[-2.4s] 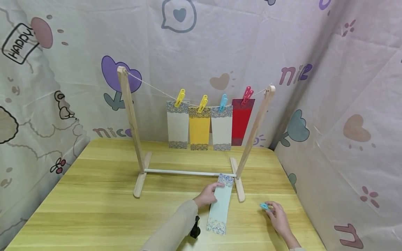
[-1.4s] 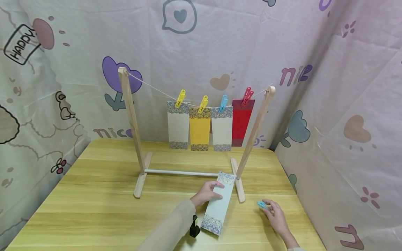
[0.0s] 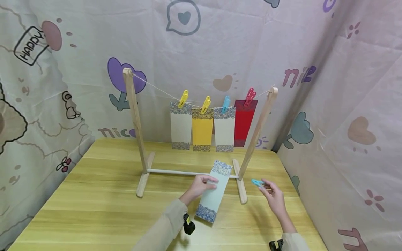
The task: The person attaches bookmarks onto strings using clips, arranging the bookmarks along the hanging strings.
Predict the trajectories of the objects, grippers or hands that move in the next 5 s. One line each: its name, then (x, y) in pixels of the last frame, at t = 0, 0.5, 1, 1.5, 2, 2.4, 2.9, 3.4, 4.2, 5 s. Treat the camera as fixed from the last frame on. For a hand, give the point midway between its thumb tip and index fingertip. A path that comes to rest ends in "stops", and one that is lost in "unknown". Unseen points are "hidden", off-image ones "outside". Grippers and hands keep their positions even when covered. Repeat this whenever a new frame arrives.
pale blue patterned bookmark: (214, 192) (208, 189) (204, 186) (199, 183) (196, 179) (192, 175) (188, 171) (182, 165) (173, 154) (168, 144)
light blue clip: (258, 183) (254, 174) (250, 166) (245, 160) (239, 152) (234, 143) (227, 132) (221, 124) (208, 111) (195, 99)
left hand: (213, 186) (206, 184) (202, 180) (197, 178) (193, 175) (189, 171) (185, 167) (178, 161) (168, 150) (164, 139)
right hand: (258, 186) (254, 177) (249, 169) (245, 162) (240, 153) (233, 144) (226, 133) (221, 124) (209, 111) (193, 96)

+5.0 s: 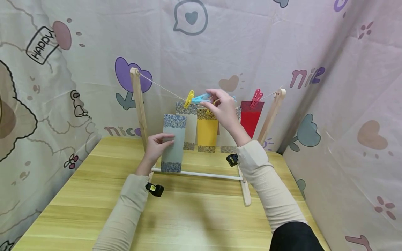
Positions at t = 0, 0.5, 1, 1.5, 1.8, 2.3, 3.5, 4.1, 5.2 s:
pale blue patterned bookmark: (173, 144) (172, 137) (167, 132) (165, 129) (163, 128) (162, 127) (159, 127) (158, 123) (157, 120)
light blue clip: (201, 99) (196, 92) (186, 86) (179, 87) (176, 88) (175, 89) (171, 92) (168, 93) (167, 91)
left hand: (169, 139) (167, 133) (163, 127) (160, 123) (159, 122) (157, 122) (155, 123) (153, 120) (153, 117)
right hand: (199, 96) (193, 89) (184, 82) (177, 84) (175, 84) (173, 85) (170, 87) (167, 86) (163, 84)

